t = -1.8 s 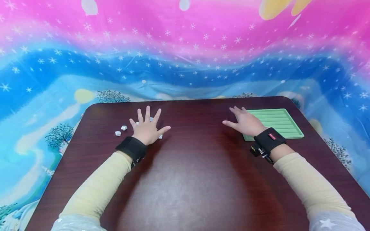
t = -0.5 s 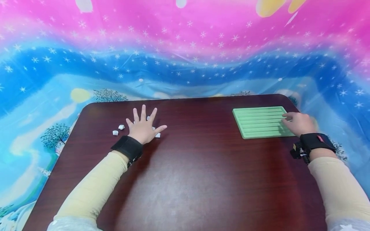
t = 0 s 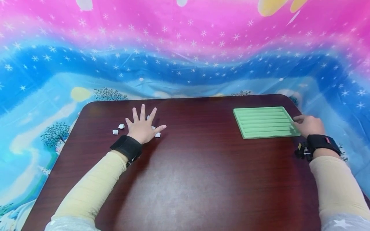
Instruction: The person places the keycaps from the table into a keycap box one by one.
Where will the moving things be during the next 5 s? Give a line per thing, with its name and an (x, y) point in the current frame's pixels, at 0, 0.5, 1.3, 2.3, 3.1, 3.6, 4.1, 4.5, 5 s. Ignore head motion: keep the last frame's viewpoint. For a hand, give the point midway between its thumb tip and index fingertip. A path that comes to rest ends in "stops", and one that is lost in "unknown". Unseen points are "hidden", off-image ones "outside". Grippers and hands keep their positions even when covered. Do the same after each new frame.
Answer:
green grooved keycap tray: (267, 123) (267, 123) (262, 123) (249, 125) (242, 126) (239, 127) (236, 127) (233, 128) (228, 128)
right hand: (297, 120) (300, 125) (294, 125) (281, 127) (274, 129) (272, 130) (268, 131) (265, 131) (259, 131)

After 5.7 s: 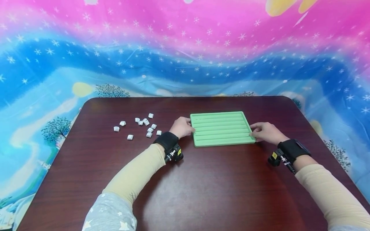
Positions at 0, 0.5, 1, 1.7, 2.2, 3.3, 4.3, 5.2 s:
green grooved keycap tray: (221, 129) (217, 128) (213, 129) (205, 132) (202, 135) (196, 139) stops
left hand: (194, 124) (192, 129) (189, 131) (180, 130) (175, 134) (167, 138) (167, 139) (157, 125)
right hand: (252, 131) (248, 132) (243, 130) (236, 130) (232, 132) (226, 137) stops

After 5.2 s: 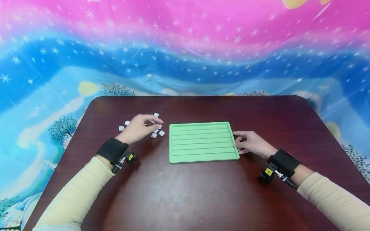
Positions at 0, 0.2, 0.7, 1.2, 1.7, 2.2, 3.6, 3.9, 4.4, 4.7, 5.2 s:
white keycap: (156, 131) (156, 131) (156, 131) (157, 131) (157, 130) (159, 130) (178, 131) (186, 132) (192, 133) (198, 134) (203, 134)
left hand: (162, 126) (155, 126) (158, 128) (158, 131) (159, 131) (161, 131) (181, 132) (188, 134) (194, 135) (201, 136) (206, 136)

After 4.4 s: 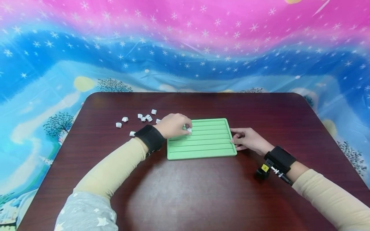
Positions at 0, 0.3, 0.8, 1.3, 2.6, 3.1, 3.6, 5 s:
white keycap: (190, 130) (196, 131) (201, 131) (209, 132) (226, 134) stops
left hand: (192, 132) (199, 133) (205, 133) (211, 133) (229, 136) stops

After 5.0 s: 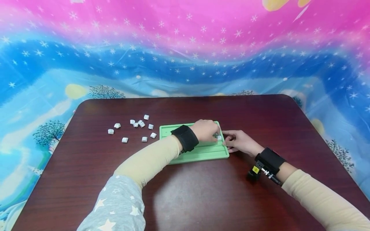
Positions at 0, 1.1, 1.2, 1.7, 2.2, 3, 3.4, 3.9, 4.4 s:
white keycap: (153, 135) (153, 135) (153, 135) (153, 135) (154, 135) (154, 135) (154, 131) (159, 130) (167, 130)
left hand: (221, 139) (190, 124) (186, 125) (165, 129) (156, 135) (157, 135) (157, 132) (162, 131) (170, 132)

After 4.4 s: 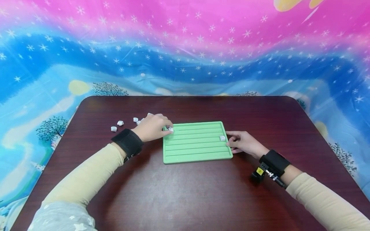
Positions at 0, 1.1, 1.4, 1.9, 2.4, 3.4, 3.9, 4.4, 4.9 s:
white keycap: (171, 130) (186, 133) (188, 133) (193, 135) (197, 136) (205, 135) (206, 137) (209, 137) (211, 137)
left hand: (174, 131) (189, 135) (192, 135) (196, 136) (200, 137) (208, 136) (209, 138) (211, 138) (212, 139)

